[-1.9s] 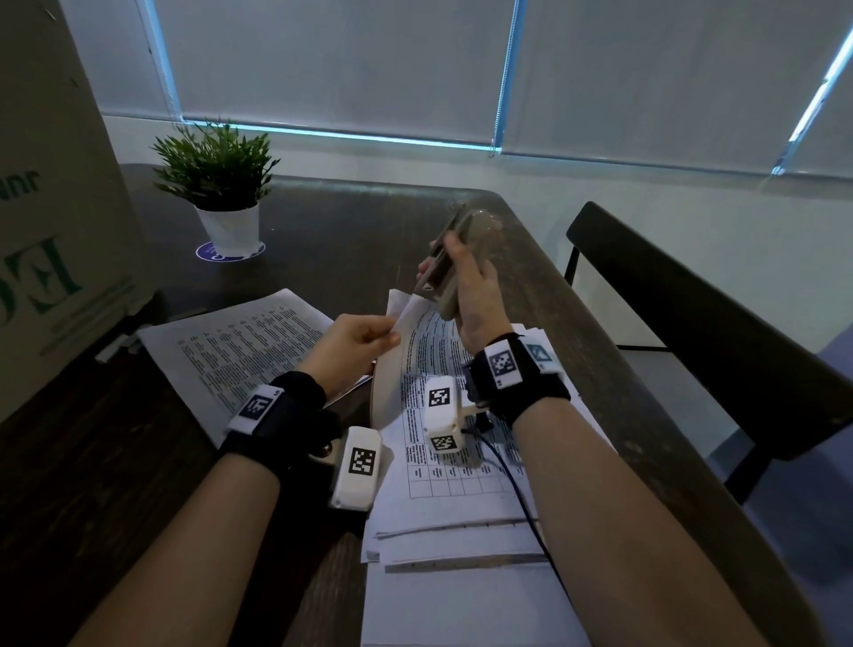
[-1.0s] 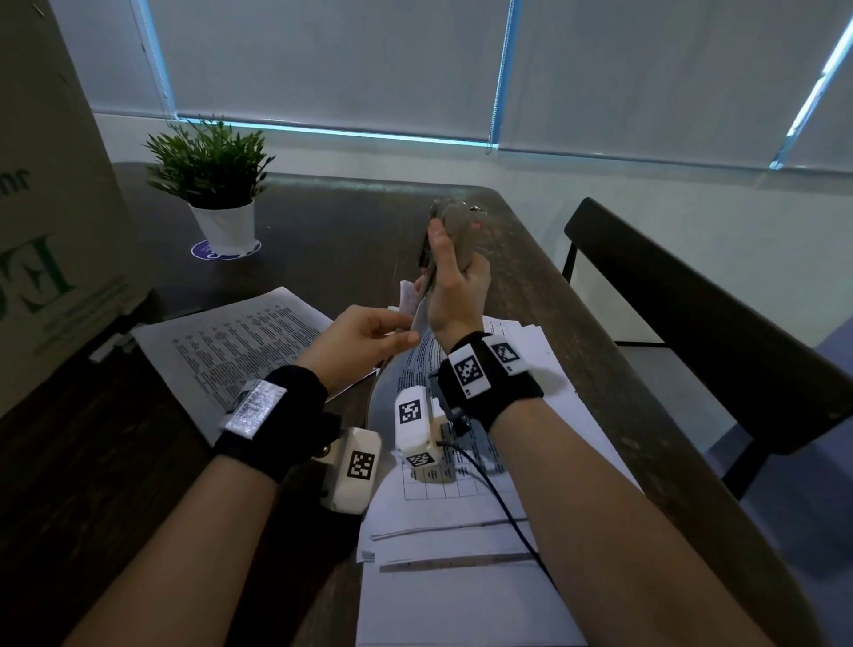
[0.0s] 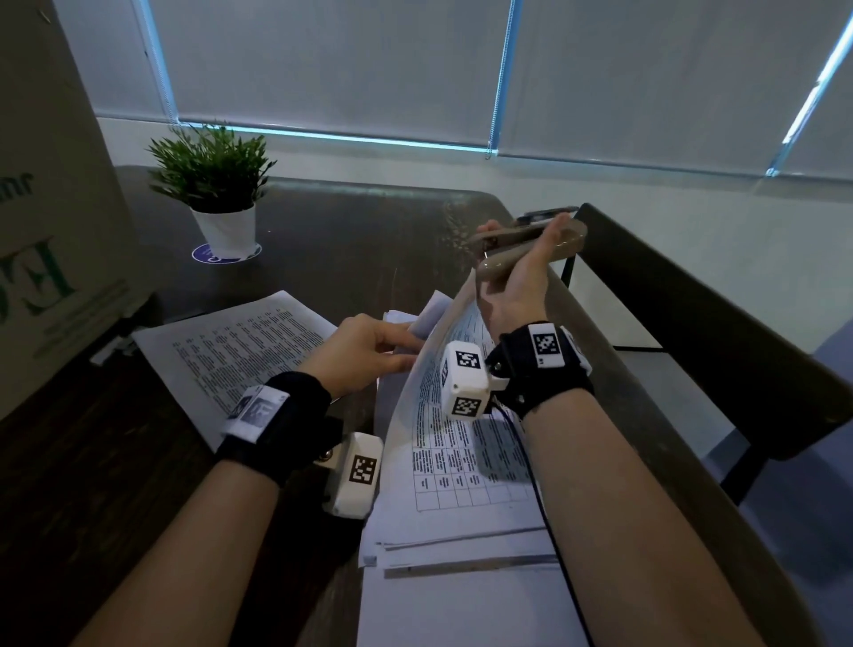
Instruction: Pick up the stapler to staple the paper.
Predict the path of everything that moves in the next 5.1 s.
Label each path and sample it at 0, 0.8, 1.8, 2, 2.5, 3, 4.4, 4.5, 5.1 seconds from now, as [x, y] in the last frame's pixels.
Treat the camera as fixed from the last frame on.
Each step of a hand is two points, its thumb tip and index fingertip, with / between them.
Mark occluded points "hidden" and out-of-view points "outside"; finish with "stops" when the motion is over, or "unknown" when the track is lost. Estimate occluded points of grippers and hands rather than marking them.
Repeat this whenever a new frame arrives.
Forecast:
grey metal stapler: [528, 244] [493, 248] [470, 246] [466, 251] [455, 244] [462, 245] [469, 299] [462, 299] [471, 303]
printed paper set with table: [460, 427] [467, 426] [459, 432] [459, 432] [458, 439] [456, 438] [223, 364] stops
printed paper set: [424, 317] [424, 317] [416, 325] [417, 325] [422, 325] [427, 328] [322, 317] stops
left hand: [419, 359]/[438, 343] [400, 354]/[435, 308] [400, 352]/[439, 318] [403, 352]/[432, 320] [408, 346]/[425, 307] [417, 347]/[438, 321] [347, 329]/[351, 314] [385, 353]/[384, 351] [407, 359]/[399, 340]
right hand: [551, 217]/[508, 224] [515, 220]/[465, 240] [458, 237]/[451, 246] [449, 242]/[441, 256] [433, 233]/[425, 261] [443, 235]/[434, 268] [466, 278]/[450, 292] [457, 279]/[441, 295] [463, 284]/[451, 296]

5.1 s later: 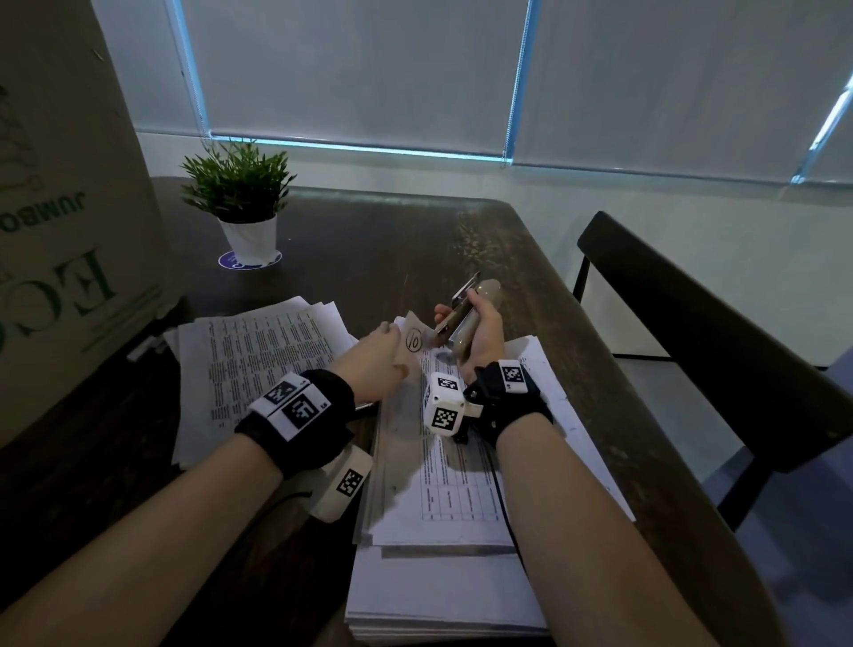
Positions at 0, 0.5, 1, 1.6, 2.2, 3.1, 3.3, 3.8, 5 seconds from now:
grey metal stapler: [471, 311] [470, 311] [468, 310] [535, 284] [588, 289] outside outside outside [513, 356]
paper set marked 10 IT: [437, 443] [439, 443] [438, 442] [454, 394] [529, 301] [643, 353] [651, 359] [634, 354] [422, 300]
left hand: [407, 362]/[401, 345] [415, 371]/[410, 348] [417, 372]/[419, 351] [391, 331]/[403, 322] [410, 243]/[428, 261] [530, 183]/[555, 180] [544, 178]/[570, 153] [588, 128]/[587, 87] [392, 311]/[386, 318]
right hand: [463, 293]/[451, 304] [462, 292]/[452, 303] [462, 292]/[452, 303] [522, 261]/[515, 288] [566, 283]/[552, 290] outside outside/[647, 7] outside [524, 325]/[503, 354]

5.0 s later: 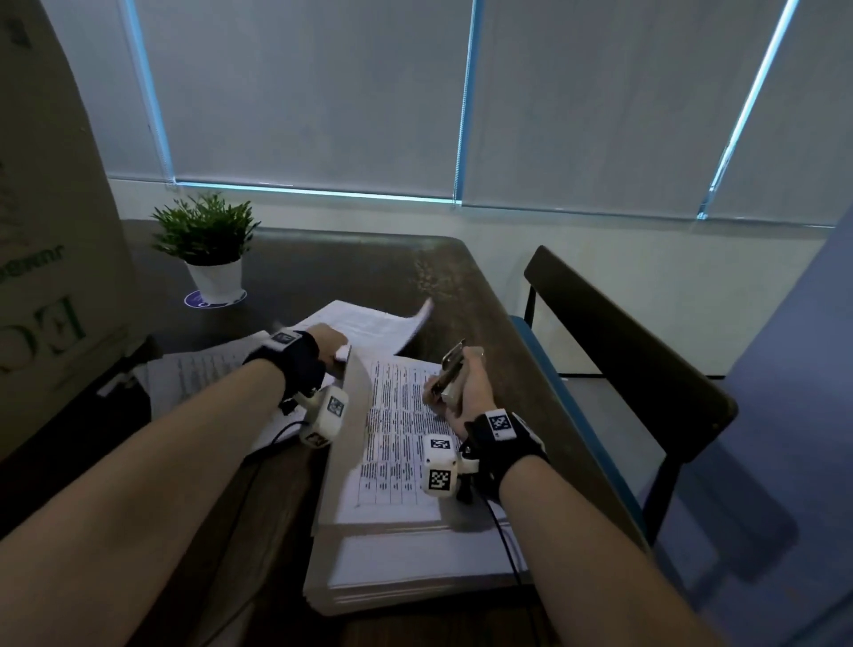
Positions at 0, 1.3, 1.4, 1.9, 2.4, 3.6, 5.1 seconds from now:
grey metal stapler: [452, 374] [463, 356] [484, 319] [477, 212] [481, 199] [443, 379] [499, 230]
paper set marked 10 IT: [367, 328] [336, 334] stops
printed paper set: [400, 438] [404, 412] [412, 405] [437, 399] [444, 404] [354, 299] [324, 329]
printed paper set: hidden hidden hidden hidden hidden [393, 437] [428, 394]
left hand: [347, 339]/[343, 346] [385, 346]/[390, 351] [392, 341]/[397, 348] [422, 311]/[426, 285] [439, 298]/[444, 270] [342, 314]/[337, 316] [410, 314]/[410, 335]
right hand: [459, 346]/[443, 372] [456, 334]/[445, 356] [475, 299]/[469, 315] [447, 204]/[445, 220] [461, 184]/[454, 225] [451, 346]/[431, 367] [478, 211]/[480, 217]

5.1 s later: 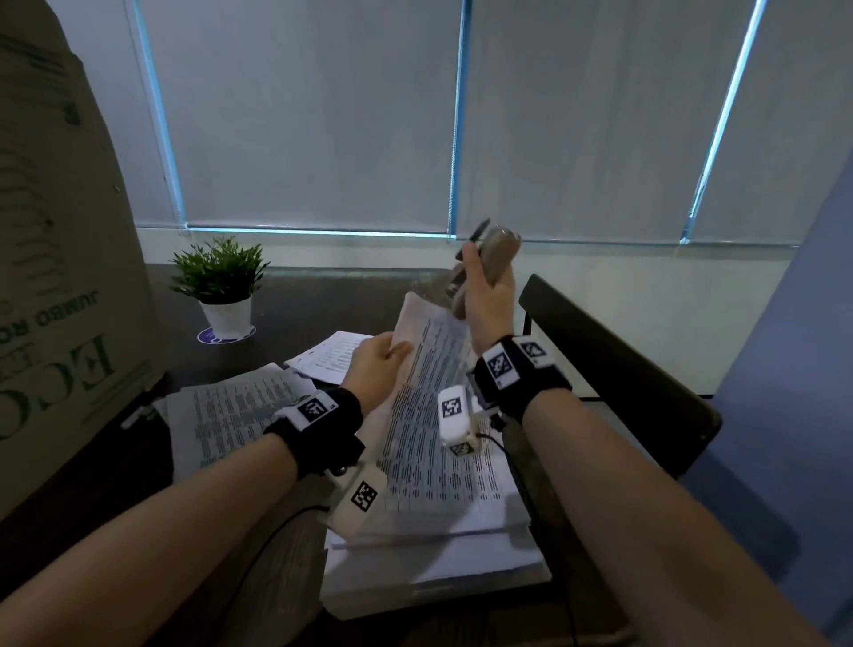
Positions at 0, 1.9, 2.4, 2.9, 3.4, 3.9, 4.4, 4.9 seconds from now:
grey metal stapler: [485, 264] [440, 398] [444, 399] [464, 362] [453, 248] [455, 231] [453, 348] [444, 402]
printed paper set: [426, 407] hidden [356, 353] [356, 353] [356, 353] [356, 353] [356, 353] hidden
printed paper set with handwritten initials: hidden [394, 462] [393, 464] [404, 433] [439, 424] [446, 426] [334, 340] [385, 358]
right hand: [465, 249]/[468, 253] [446, 372]/[429, 390] [448, 375]/[432, 394] [456, 344]/[449, 360] [430, 242]/[427, 263] [436, 220]/[433, 256] [453, 318]/[442, 346] [450, 374]/[430, 399]

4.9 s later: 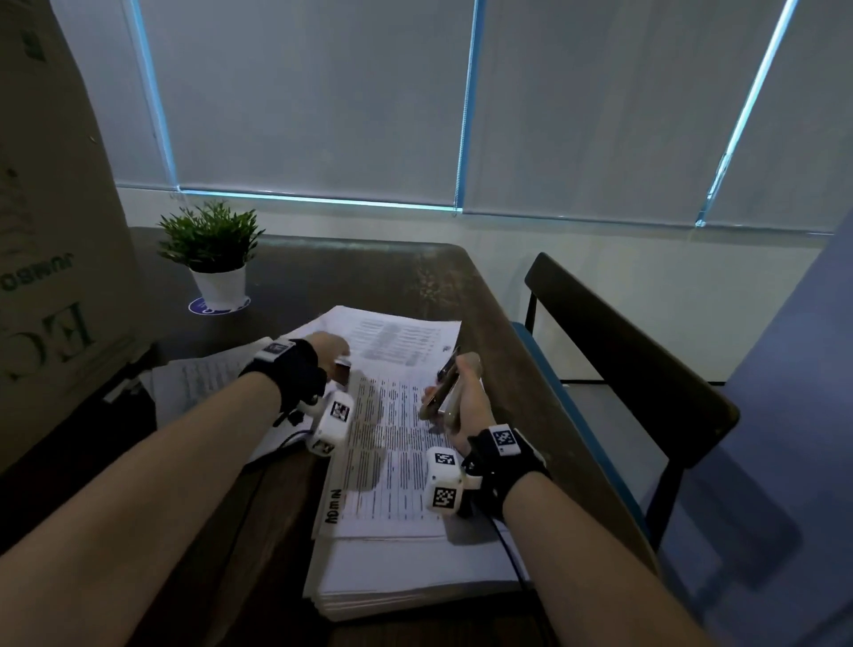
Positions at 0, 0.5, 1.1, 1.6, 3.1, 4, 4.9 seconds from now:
grey metal stapler: [449, 387] [448, 387] [448, 388] [451, 388] [562, 235] [556, 87] [437, 389]
printed paper set with handwritten label: [393, 451] [393, 451] [390, 443] [404, 432] [452, 320] [532, 357] [351, 311]
left hand: [347, 351]/[343, 354] [367, 402]/[343, 378] [350, 543]/[419, 465] [389, 395]/[365, 412] [387, 290]/[402, 286] [471, 271]/[484, 279] [336, 318]/[333, 311]
right hand: [456, 357]/[434, 383] [452, 359]/[433, 383] [452, 358]/[432, 383] [454, 358]/[435, 381] [529, 225]/[555, 228] [529, 68]/[520, 123] [437, 356]/[424, 383]

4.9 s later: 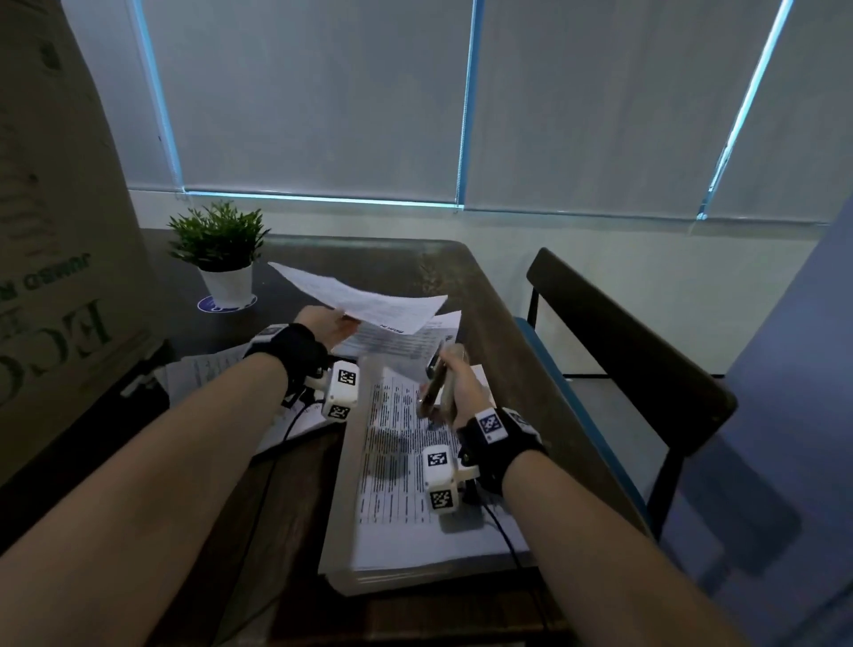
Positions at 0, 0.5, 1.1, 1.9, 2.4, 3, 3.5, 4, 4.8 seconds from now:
grey metal stapler: [441, 380] [449, 383] [491, 298] [487, 196] [463, 190] [433, 371] [438, 380] [440, 377] [472, 194]
printed paper set with handwritten label: [360, 300] [354, 359] stops
printed paper set: [407, 460] [408, 460] [427, 427] [465, 447] [442, 351] [215, 456] [200, 459] stops
printed paper set: hidden hidden hidden hidden [437, 552] [437, 552] [437, 552] [399, 499] [484, 498]
left hand: [342, 313]/[338, 307] [374, 388]/[363, 385] [393, 339]/[398, 343] [443, 298]/[448, 264] [439, 332]/[428, 296] [182, 365]/[162, 361] [372, 399]/[359, 402] [392, 368]/[386, 370] [428, 309]/[436, 271]
right hand: [440, 348]/[428, 374] [451, 357]/[437, 378] [476, 280]/[482, 287] [470, 184]/[459, 227] [444, 178]/[435, 219] [420, 336]/[413, 377] [433, 352]/[423, 384] [419, 360]/[423, 385] [452, 189]/[448, 211]

